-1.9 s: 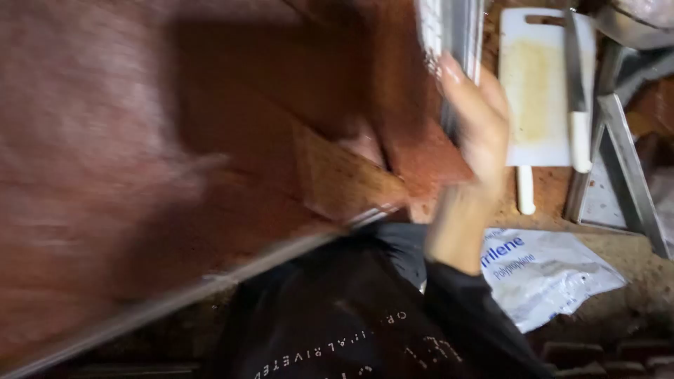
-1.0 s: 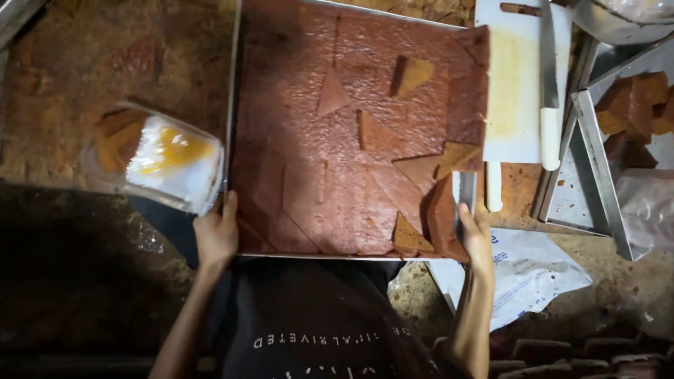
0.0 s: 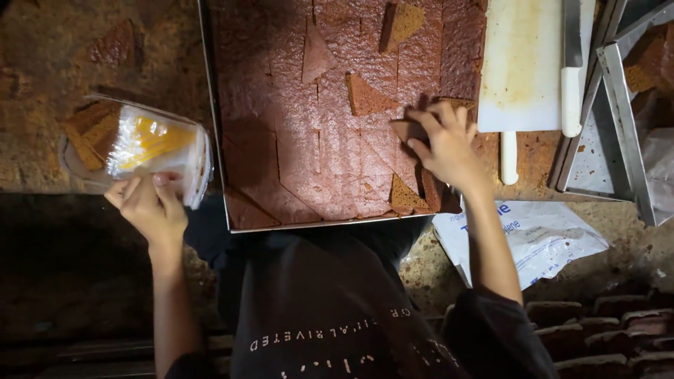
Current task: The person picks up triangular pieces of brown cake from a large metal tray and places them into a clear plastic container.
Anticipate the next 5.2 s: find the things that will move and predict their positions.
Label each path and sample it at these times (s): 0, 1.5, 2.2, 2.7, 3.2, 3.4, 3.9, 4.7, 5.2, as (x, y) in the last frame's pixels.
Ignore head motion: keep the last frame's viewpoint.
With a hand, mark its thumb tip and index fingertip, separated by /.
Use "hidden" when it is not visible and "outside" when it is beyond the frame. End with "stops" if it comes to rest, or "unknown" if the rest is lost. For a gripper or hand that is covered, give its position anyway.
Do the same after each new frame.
triangular brown cake piece: (409, 131) (427, 183) hidden hidden hidden hidden hidden hidden hidden
triangular brown cake piece: (455, 107) (458, 176) hidden hidden hidden hidden hidden hidden hidden
triangular brown cake piece: (404, 196) (404, 196) (378, 196) (437, 189) (487, 147) (577, 150) (538, 157) stops
triangular brown cake piece: (432, 187) (432, 187) (432, 187) (432, 187) (432, 187) (432, 187) (432, 187) (344, 192) (312, 176)
left hand: (154, 175)/(177, 179) (150, 176)/(175, 183) (150, 168)/(164, 182) (333, 60)/(314, 34) (404, 192)/(409, 171) (220, 150)/(217, 141) (131, 148)/(148, 175) (179, 162)/(177, 161) (179, 171)/(178, 154)
right hand: (411, 146)/(412, 124) (455, 128)/(455, 102) (383, 207)/(393, 175) (425, 190)/(436, 159) (490, 148)/(516, 135) (551, 152)/(580, 139) (450, 148)/(471, 138) (350, 195)/(357, 177) (342, 175)/(349, 117)

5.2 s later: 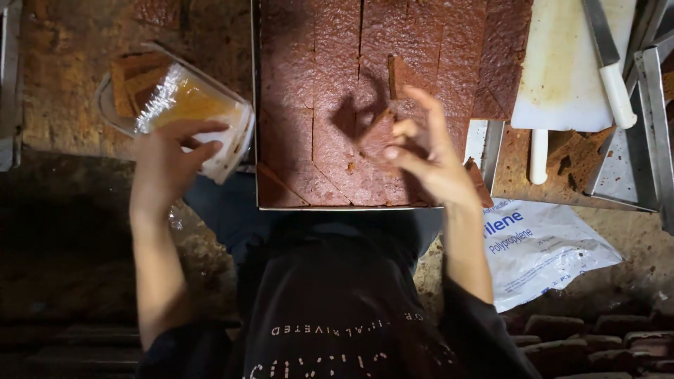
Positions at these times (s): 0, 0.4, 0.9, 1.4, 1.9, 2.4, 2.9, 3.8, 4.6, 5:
triangular brown cake piece: (381, 139) (299, 128) (328, 120) (350, 144) hidden hidden hidden hidden hidden hidden
triangular brown cake piece: (276, 191) (276, 191) (276, 191) (276, 191) (270, 191) (275, 186) (274, 186) (286, 181) (311, 138) hidden
clear plastic wrapper: hidden hidden (196, 113) (344, 131) hidden hidden hidden hidden hidden hidden
clear plastic wrapper: hidden hidden hidden hidden hidden hidden hidden (196, 112) (305, 119) hidden
left hand: (213, 144)/(215, 126) (241, 135)/(250, 130) (223, 140)/(232, 128) (337, 202)/(361, 184) (249, 125)/(234, 133) (253, 135)/(219, 158) (215, 141)/(208, 136) (220, 141)/(233, 129) (327, 181)/(344, 166) (240, 133)/(233, 125)
right hand: (384, 157)/(398, 96) (301, 150)/(331, 123) (354, 144)/(352, 123) (347, 160)/(347, 132) (277, 215)/(277, 198) (277, 232)/(266, 207) (288, 235)/(264, 205) (277, 216)/(288, 192) (321, 134)/(331, 109) (393, 93)/(430, 48)

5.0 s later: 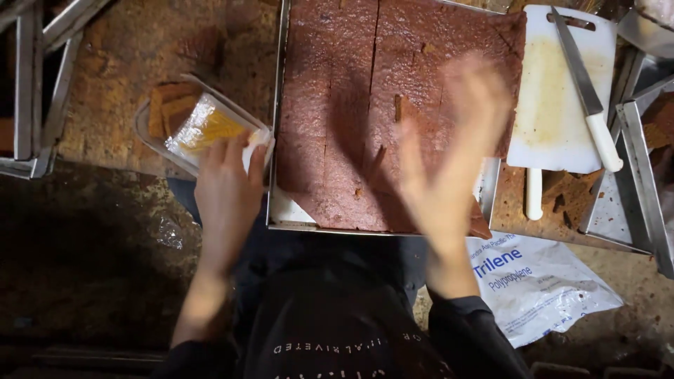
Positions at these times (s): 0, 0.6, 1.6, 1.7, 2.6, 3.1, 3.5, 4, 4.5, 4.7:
triangular brown cake piece: (307, 200) (310, 184) (367, 150) (372, 150) (326, 178) hidden hidden hidden hidden hidden
triangular brown cake piece: hidden hidden (310, 198) (310, 198) (310, 198) (311, 197) (341, 164) (340, 160) (352, 131) (362, 135)
clear plastic wrapper: hidden hidden (215, 127) (215, 127) (325, 178) hidden hidden hidden hidden hidden
left hand: (260, 153)/(254, 145) (265, 155)/(255, 155) (233, 159)/(227, 138) (240, 154)/(227, 144) (343, 208)/(347, 197) (271, 146)/(243, 164) (269, 150)/(238, 169) (244, 137)/(231, 164) (265, 163)/(246, 163) (264, 144)/(241, 160)
right hand: (402, 123)/(435, 88) (308, 202)/(316, 188) (378, 160)/(383, 139) (385, 161)/(391, 139) (350, 168)/(335, 150) (295, 217)/(297, 197) (338, 177)/(354, 155) (342, 167)/(363, 148) (361, 149)/(376, 127) (371, 153)/(385, 131)

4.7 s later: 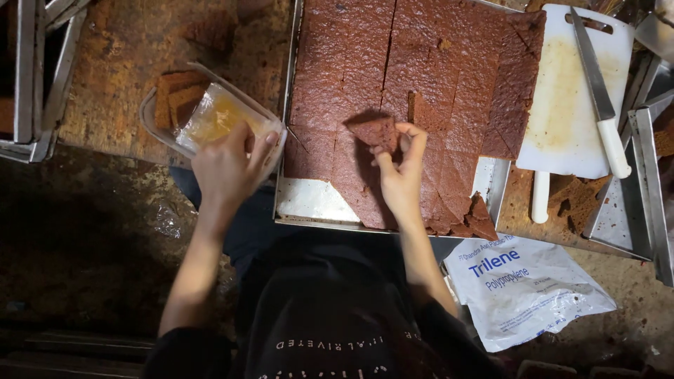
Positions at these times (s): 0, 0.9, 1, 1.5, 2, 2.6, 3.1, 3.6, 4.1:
triangular brown cake piece: (424, 111) (424, 111) (424, 111) (424, 111) (422, 113) (420, 114) (346, 154) (338, 173) hidden
triangular brown cake piece: (374, 132) (295, 149) (312, 136) hidden hidden hidden hidden hidden hidden
clear plastic wrapper: (223, 119) (241, 105) (312, 130) hidden hidden hidden hidden hidden hidden
clear plastic wrapper: hidden hidden hidden hidden hidden (223, 120) (271, 98) (339, 176) hidden
left hand: (274, 137)/(249, 153) (280, 158)/(288, 130) (324, 187)/(342, 176) (275, 140)/(246, 163) (243, 155)/(248, 149) (243, 155)/(256, 122) (308, 161)/(320, 125) (351, 207)/(359, 191) (277, 138)/(246, 162)
right hand: (383, 150)/(398, 128) (297, 173)/(296, 157) (332, 153)/(336, 130) (412, 105)/(448, 66) (406, 137)/(422, 118) (403, 137)/(428, 108) (362, 168)/(374, 156) (362, 161)/(348, 132) (290, 203)/(287, 186)

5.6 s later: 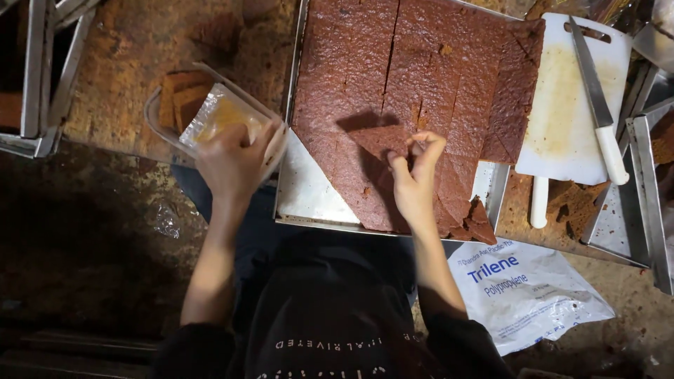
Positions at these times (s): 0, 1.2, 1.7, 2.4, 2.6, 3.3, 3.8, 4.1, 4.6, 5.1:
triangular brown cake piece: (396, 167) (396, 167) (396, 167) (396, 167) (396, 167) (396, 167) (396, 166) (392, 167) (388, 151) (301, 148)
triangular brown cake piece: (381, 141) (331, 163) hidden hidden hidden hidden hidden hidden hidden hidden
triangular brown cake piece: (320, 151) hidden (321, 147) (324, 167) (335, 155) (353, 165) hidden hidden hidden hidden
clear plastic wrapper: (224, 119) (333, 171) hidden hidden hidden hidden hidden hidden hidden hidden
clear plastic wrapper: hidden hidden hidden hidden (227, 119) (353, 174) hidden hidden hidden hidden
left hand: (276, 127)/(247, 154) (360, 214)/(369, 201) (283, 137)/(249, 164) (260, 149)/(245, 149) (255, 149)/(258, 141) (358, 209)/(373, 185) (293, 147)/(273, 135) (273, 144)/(270, 139) (250, 145)/(241, 143) (255, 153)/(267, 141)
right hand: (404, 155)/(423, 140) (369, 162)/(354, 143) (319, 164)/(315, 136) (319, 185)/(319, 158) (344, 171)/(351, 153) (381, 155)/(370, 131) (368, 187)/(384, 171) (407, 164)/(411, 154) (397, 156)/(417, 145) (326, 171)/(333, 145)

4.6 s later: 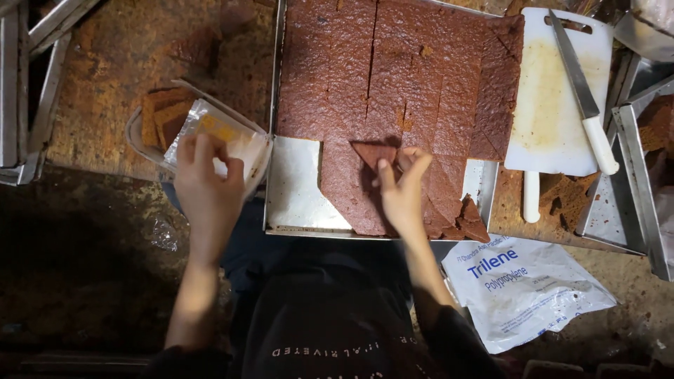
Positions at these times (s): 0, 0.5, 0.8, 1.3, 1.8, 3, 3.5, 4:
triangular brown cake piece: (375, 156) (285, 159) (274, 160) (310, 156) hidden hidden hidden hidden
triangular brown cake piece: (293, 123) (293, 123) (293, 123) (293, 123) (294, 122) (357, 114) stops
clear plastic wrapper: hidden (211, 135) (210, 135) (298, 159) hidden hidden hidden hidden
left hand: (234, 159)/(224, 157) (241, 165)/(252, 153) (237, 162)/(244, 143) (330, 218)/(352, 203) (266, 160)/(239, 178) (263, 161)/(254, 160) (245, 160)/(231, 154) (238, 159)/(229, 158)
right hand: (384, 161)/(403, 148) (311, 181)/(316, 154) (290, 187)/(292, 161) (336, 178)/(321, 146) (295, 156)/(287, 135) (364, 128)/(375, 106) (363, 129)/(380, 103) (368, 130)/(387, 112)

